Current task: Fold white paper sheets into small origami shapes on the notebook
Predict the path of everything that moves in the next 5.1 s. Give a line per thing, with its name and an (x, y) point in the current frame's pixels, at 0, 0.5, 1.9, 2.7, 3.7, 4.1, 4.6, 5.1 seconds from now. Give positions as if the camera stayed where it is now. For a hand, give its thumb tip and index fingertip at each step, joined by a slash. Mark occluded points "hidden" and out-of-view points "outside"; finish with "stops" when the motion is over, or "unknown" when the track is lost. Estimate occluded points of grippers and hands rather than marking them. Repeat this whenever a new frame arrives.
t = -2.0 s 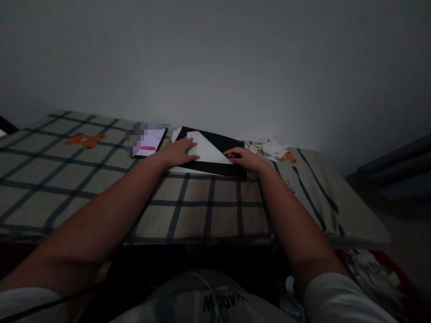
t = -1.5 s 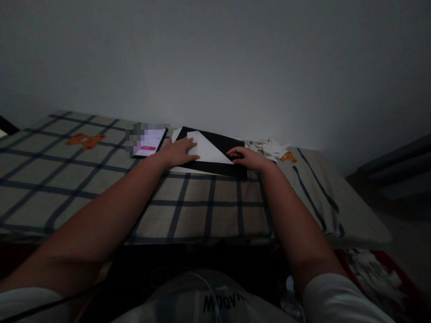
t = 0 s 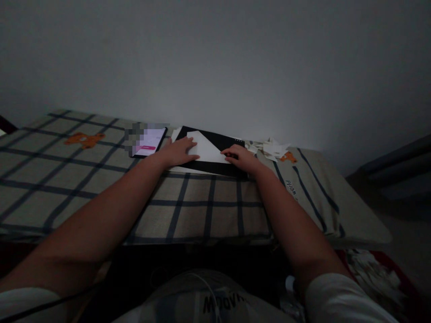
folded white paper sheet: (205, 150) (205, 150) (206, 149) (211, 153) (216, 157) stops
left hand: (199, 156)/(197, 143) (198, 156)/(197, 143) (201, 159)/(205, 160) (203, 155)/(201, 153) (205, 161)/(206, 150) stops
right hand: (227, 159)/(221, 155) (223, 160)/(217, 158) (224, 161)/(217, 158) (216, 170)/(214, 170) (216, 165)/(210, 162) stops

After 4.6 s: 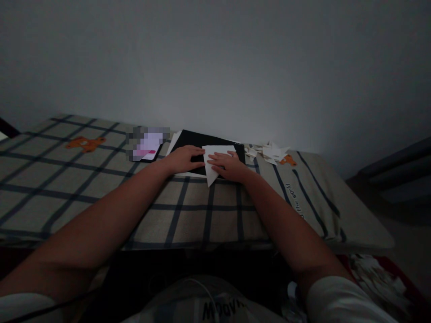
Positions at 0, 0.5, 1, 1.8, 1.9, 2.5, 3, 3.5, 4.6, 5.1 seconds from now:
left hand: (204, 165)/(205, 153) (206, 166)/(206, 153) (209, 171)/(208, 153) stops
right hand: (213, 167)/(206, 164) (214, 169)/(207, 164) (214, 170)/(208, 163) (213, 169)/(206, 163) (213, 170)/(206, 163) (213, 170)/(207, 163) (213, 170)/(207, 162) (213, 170)/(206, 161) (222, 178)/(220, 179) (227, 167)/(222, 172)

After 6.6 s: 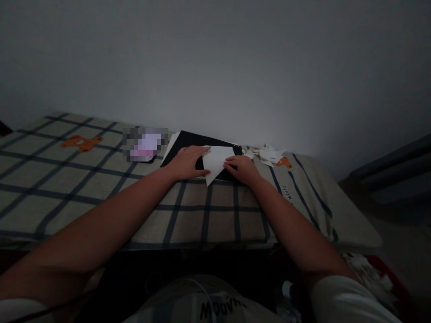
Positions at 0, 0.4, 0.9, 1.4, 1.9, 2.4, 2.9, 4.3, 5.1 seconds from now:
folded white paper sheet: (215, 161) (215, 160) (214, 159) (207, 158) stops
left hand: (210, 173)/(210, 149) (212, 173)/(211, 149) (213, 174)/(214, 157) (214, 172)/(208, 157) (211, 171)/(214, 159) stops
right hand: (224, 166)/(223, 165) (223, 168)/(221, 162) (221, 169)/(218, 164) (220, 171)/(214, 168) (219, 172)/(213, 165) (221, 181)/(213, 166) (221, 178)/(213, 167) (222, 172)/(215, 168) (228, 189)/(220, 189)

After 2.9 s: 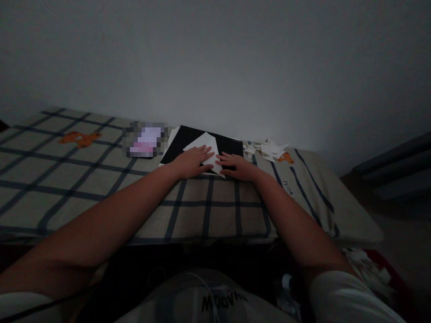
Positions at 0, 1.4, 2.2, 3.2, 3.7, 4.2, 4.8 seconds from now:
right hand: (221, 173)/(213, 163) (222, 168)/(215, 164) (228, 185)/(221, 185) (216, 156)/(214, 152) (216, 148)/(213, 143) (219, 156)/(216, 154) (222, 168)/(222, 171)

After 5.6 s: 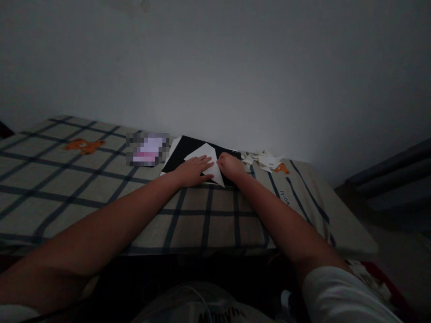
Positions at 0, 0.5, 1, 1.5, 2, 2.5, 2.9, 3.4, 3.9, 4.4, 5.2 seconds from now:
folded white paper sheet: (207, 163) (207, 163) (207, 163) (208, 163) (207, 163) (207, 164) (213, 168) (202, 162) (203, 168) (211, 158) (213, 149)
left hand: (213, 178)/(214, 164) (213, 177)/(214, 164) (213, 178)/(214, 164) (213, 177)/(214, 164) (213, 177)/(214, 164) (212, 178)/(214, 160) (210, 184)/(217, 156) (209, 177)/(213, 160) (209, 182)/(221, 164) (207, 164)/(213, 155) (197, 148)/(198, 147)
right hand: (219, 161)/(219, 163) (217, 150)/(217, 152) (219, 159)/(220, 161) (224, 179)/(223, 181) (227, 190)/(224, 190) (222, 162)/(219, 160) (223, 158)/(223, 150) (223, 158)/(223, 155) (216, 164)/(214, 161) (221, 158)/(223, 160) (234, 146)/(235, 150)

